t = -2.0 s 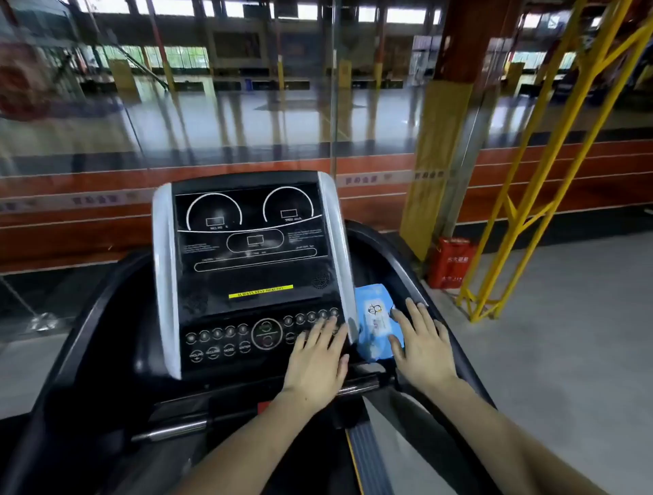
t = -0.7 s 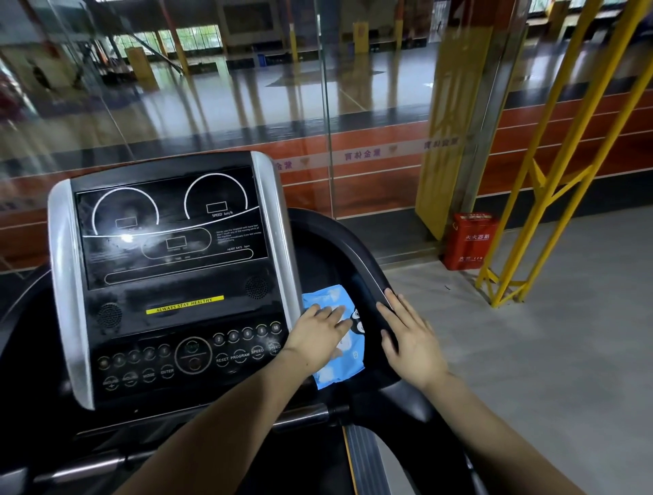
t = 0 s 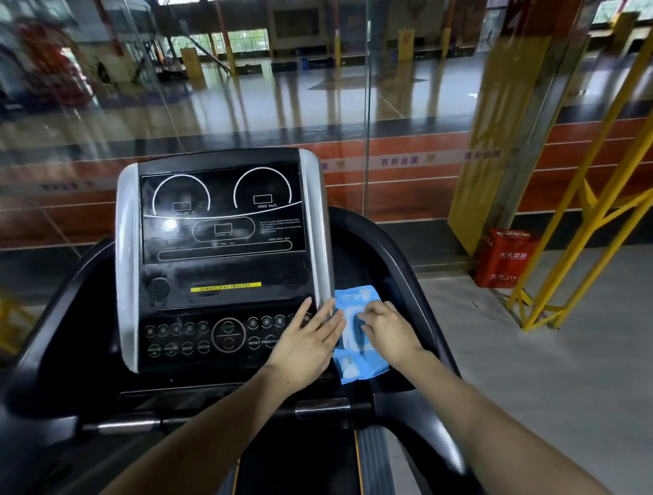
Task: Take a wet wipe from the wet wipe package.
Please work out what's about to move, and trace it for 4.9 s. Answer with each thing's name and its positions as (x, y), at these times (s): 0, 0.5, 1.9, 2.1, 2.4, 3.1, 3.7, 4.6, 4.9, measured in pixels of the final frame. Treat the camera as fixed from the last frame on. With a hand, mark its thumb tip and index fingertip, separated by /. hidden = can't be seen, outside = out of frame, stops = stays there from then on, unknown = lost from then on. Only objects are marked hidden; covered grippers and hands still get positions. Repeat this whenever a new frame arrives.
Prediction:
white wet wipe: hidden hidden hidden hidden hidden hidden hidden (366, 323) (377, 311)
right hand: (366, 323)/(361, 318) (371, 321)/(364, 323) (366, 325)/(363, 316) (368, 322)/(367, 318) (371, 325)/(371, 326) (367, 324)/(369, 330) (364, 326)/(370, 335) (374, 312)/(375, 320) (392, 291)/(396, 301)

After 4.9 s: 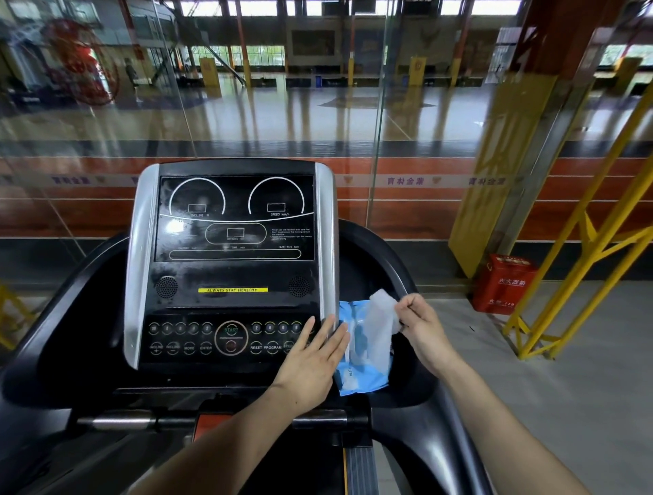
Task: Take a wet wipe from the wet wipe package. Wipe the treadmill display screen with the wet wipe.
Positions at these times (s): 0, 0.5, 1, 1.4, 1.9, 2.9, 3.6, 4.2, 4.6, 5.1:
blue wet wipe package: (362, 347) (362, 347) (361, 347) (365, 346) (366, 345) (244, 273) stops
white wet wipe: (381, 325) (386, 327) (391, 330) (395, 332) (403, 331) (242, 243) (168, 239) (181, 216) (188, 179) (185, 191)
left hand: (331, 365)/(344, 325) (334, 366)/(346, 325) (332, 362)/(346, 324) (346, 364)/(359, 326) (352, 369)/(367, 335) (218, 233)/(215, 216) (157, 215)/(152, 217) (169, 220)/(178, 210) (163, 225)/(167, 207) (150, 217)/(144, 191)
right hand: (397, 306)/(399, 316) (359, 358)/(369, 340) (364, 327)/(380, 319) (398, 310)/(397, 301) (406, 322)/(404, 306) (262, 222)/(265, 207) (180, 226)/(172, 230) (192, 203)/(184, 210) (196, 174)/(187, 172) (174, 217)/(179, 195)

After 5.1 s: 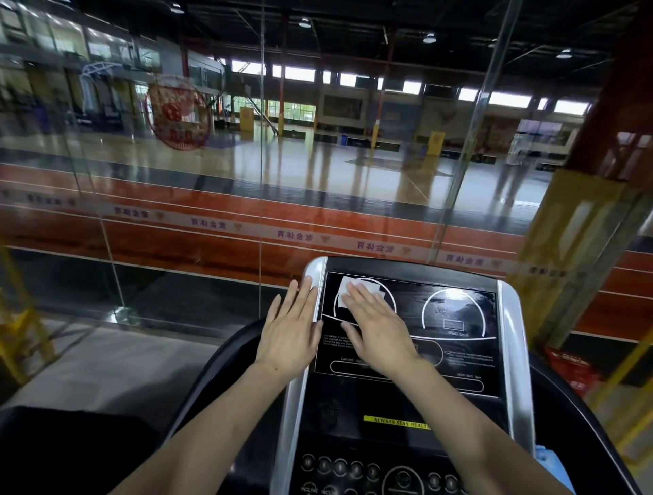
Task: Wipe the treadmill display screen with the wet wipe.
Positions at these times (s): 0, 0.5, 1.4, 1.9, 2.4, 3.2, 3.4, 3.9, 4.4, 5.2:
white wet wipe: (357, 292) (341, 293) (353, 311) (370, 323) (380, 314) (424, 295) (442, 297) (475, 299) (489, 303) (441, 309)
left hand: (318, 318)/(311, 285) (315, 317)/(310, 286) (320, 322)/(311, 288) (334, 315)/(327, 280) (335, 315)/(331, 282) (346, 315)/(343, 285) (367, 312)/(366, 282) (391, 302)/(389, 275) (395, 304)/(388, 275) (367, 313)/(365, 284)
right hand: (344, 321)/(346, 294) (337, 322)/(329, 294) (347, 343)/(341, 314) (364, 353)/(358, 323) (374, 340)/(370, 311) (405, 308)/(410, 284) (429, 318)/(432, 290) (450, 318)/(465, 292) (459, 310)/(482, 291) (421, 332)/(431, 303)

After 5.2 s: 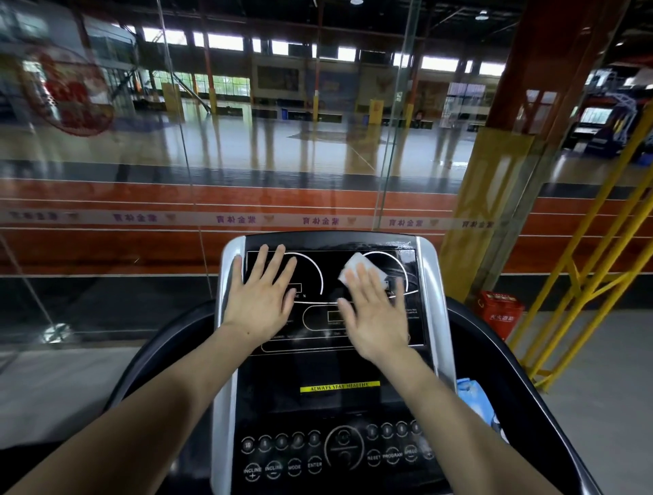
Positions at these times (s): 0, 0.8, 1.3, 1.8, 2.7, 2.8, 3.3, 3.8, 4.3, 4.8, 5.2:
white wet wipe: (363, 272) (367, 289) (338, 290) (311, 298) (262, 327) (264, 339) (268, 342) (289, 337) (305, 338) (316, 332) (330, 292)
left hand: (291, 288)/(288, 259) (299, 287)/(297, 257) (296, 287)/(295, 257) (262, 301)/(259, 270) (224, 334)/(221, 296) (224, 334)/(221, 296) (229, 334)/(224, 295) (241, 328)/(239, 291) (254, 327)/(248, 289) (268, 327)/(266, 290) (275, 325)/(274, 287)
right hand: (346, 298)/(355, 268) (345, 308)/(360, 280) (320, 314)/(328, 286) (293, 328)/(298, 296) (259, 366)/(251, 333) (261, 382)/(252, 349) (262, 385)/(256, 352) (284, 381)/(277, 348) (299, 380)/(294, 346) (310, 369)/(305, 336) (319, 323)/(318, 293)

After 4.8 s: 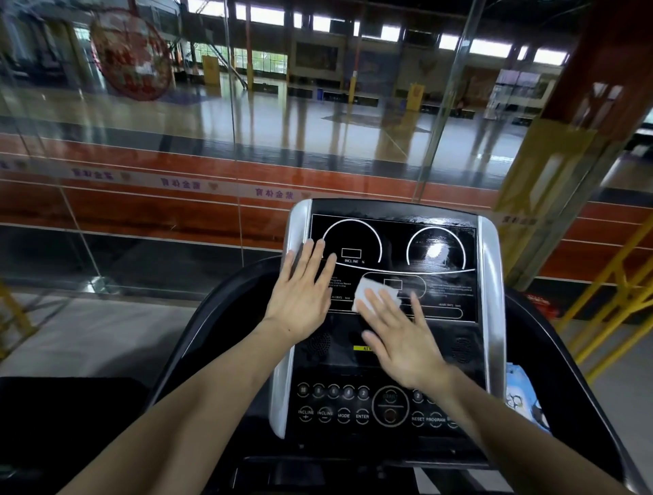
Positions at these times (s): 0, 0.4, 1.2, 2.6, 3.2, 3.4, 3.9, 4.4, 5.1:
white wet wipe: (374, 296) (391, 260) (408, 303) (452, 265) (466, 270) (468, 306) (469, 234) (468, 289) (464, 309)
left hand: (330, 286)/(330, 252) (337, 285)/(338, 250) (349, 287)/(349, 253) (400, 289)/(402, 257) (413, 284)/(415, 252) (413, 281)/(414, 250) (408, 275)/(409, 243) (390, 289)/(388, 258) (384, 326)/(386, 291)
right hand: (368, 329)/(362, 299) (379, 288)/(377, 261) (398, 333)/(397, 303) (432, 287)/(441, 263) (448, 297)/(460, 271) (449, 336)/(460, 307) (450, 255)/(465, 232) (453, 317)/(462, 289) (447, 340)/(456, 311)

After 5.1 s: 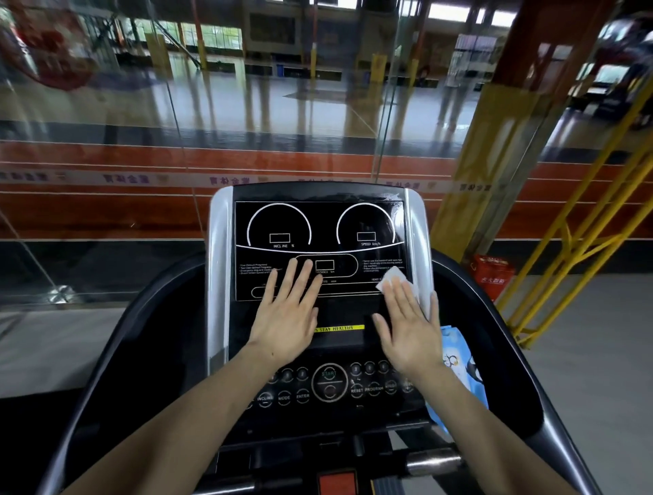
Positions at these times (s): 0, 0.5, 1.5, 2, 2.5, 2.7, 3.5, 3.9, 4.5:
white wet wipe: (393, 282) (390, 286) (287, 288) (265, 280) (393, 265) (385, 266) (277, 253) (390, 246) (266, 242)
left hand: (315, 307)/(316, 273) (316, 310)/(317, 275) (237, 309)/(231, 275) (235, 309)/(231, 273) (302, 293)/(302, 258) (288, 290)/(286, 256) (243, 291)/(239, 256) (304, 278)/(302, 244) (223, 282)/(216, 247)
right hand: (378, 314)/(387, 284) (364, 313)/(385, 282) (271, 323)/(277, 290) (254, 315)/(256, 285) (375, 292)/(393, 265) (358, 286)/(377, 261) (266, 289)/(269, 259) (375, 270)/(390, 245) (249, 270)/(252, 243)

